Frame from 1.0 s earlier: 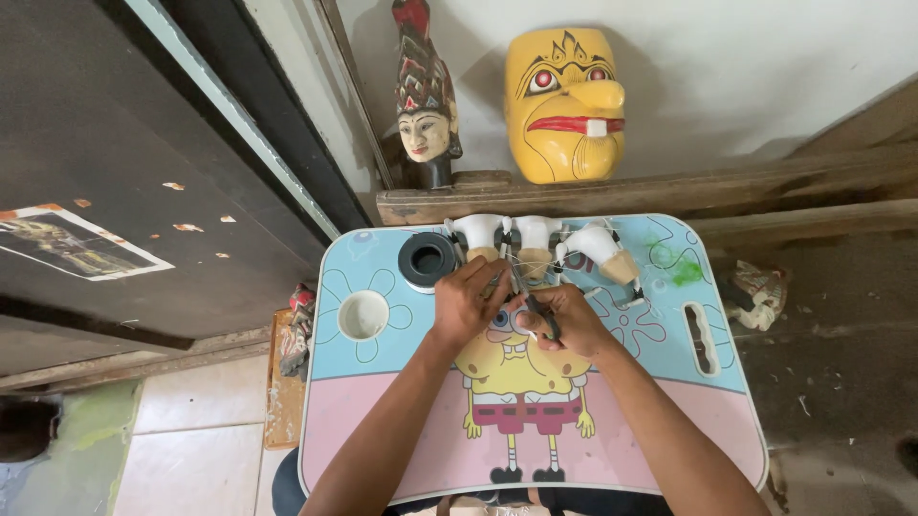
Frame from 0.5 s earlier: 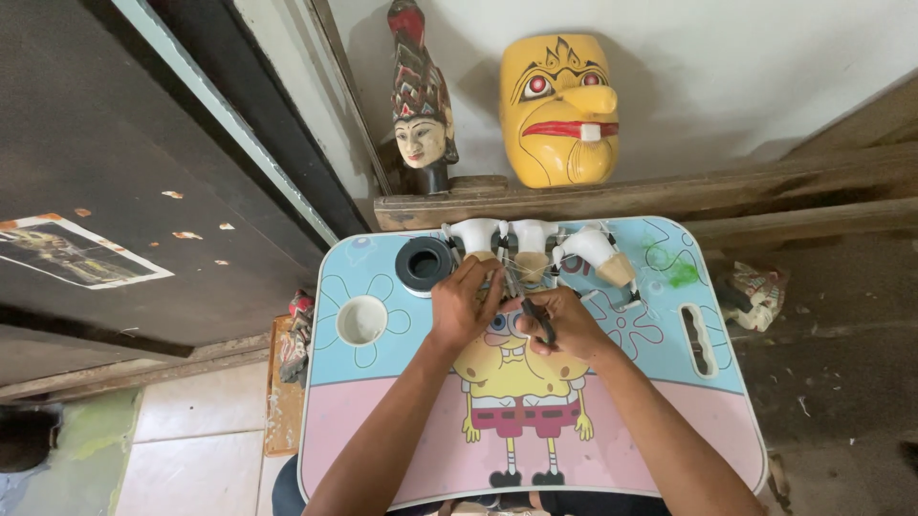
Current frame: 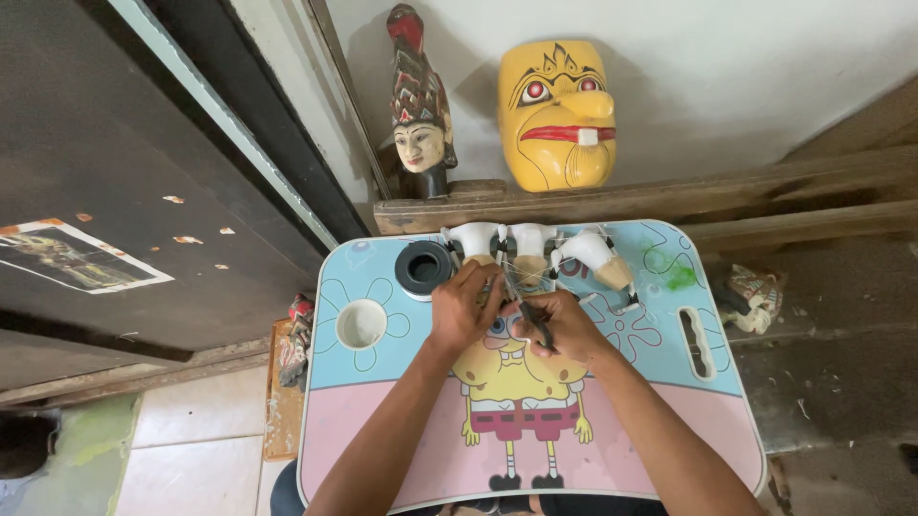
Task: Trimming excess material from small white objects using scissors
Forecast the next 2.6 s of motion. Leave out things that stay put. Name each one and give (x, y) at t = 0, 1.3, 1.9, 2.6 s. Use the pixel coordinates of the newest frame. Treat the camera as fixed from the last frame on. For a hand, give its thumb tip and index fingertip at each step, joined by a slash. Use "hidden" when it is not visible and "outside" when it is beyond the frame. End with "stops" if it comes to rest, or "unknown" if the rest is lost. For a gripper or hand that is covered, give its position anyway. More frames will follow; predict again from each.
black-handled scissors: (528, 312) (581, 271) (632, 257) (640, 255)
left hand: (500, 277)/(503, 273) (502, 283)/(511, 281) (488, 271)/(492, 272) (476, 269)/(478, 272)
right hand: (508, 330)/(508, 326) (559, 263)/(566, 248) (614, 251)/(625, 242) (622, 253)/(632, 241)

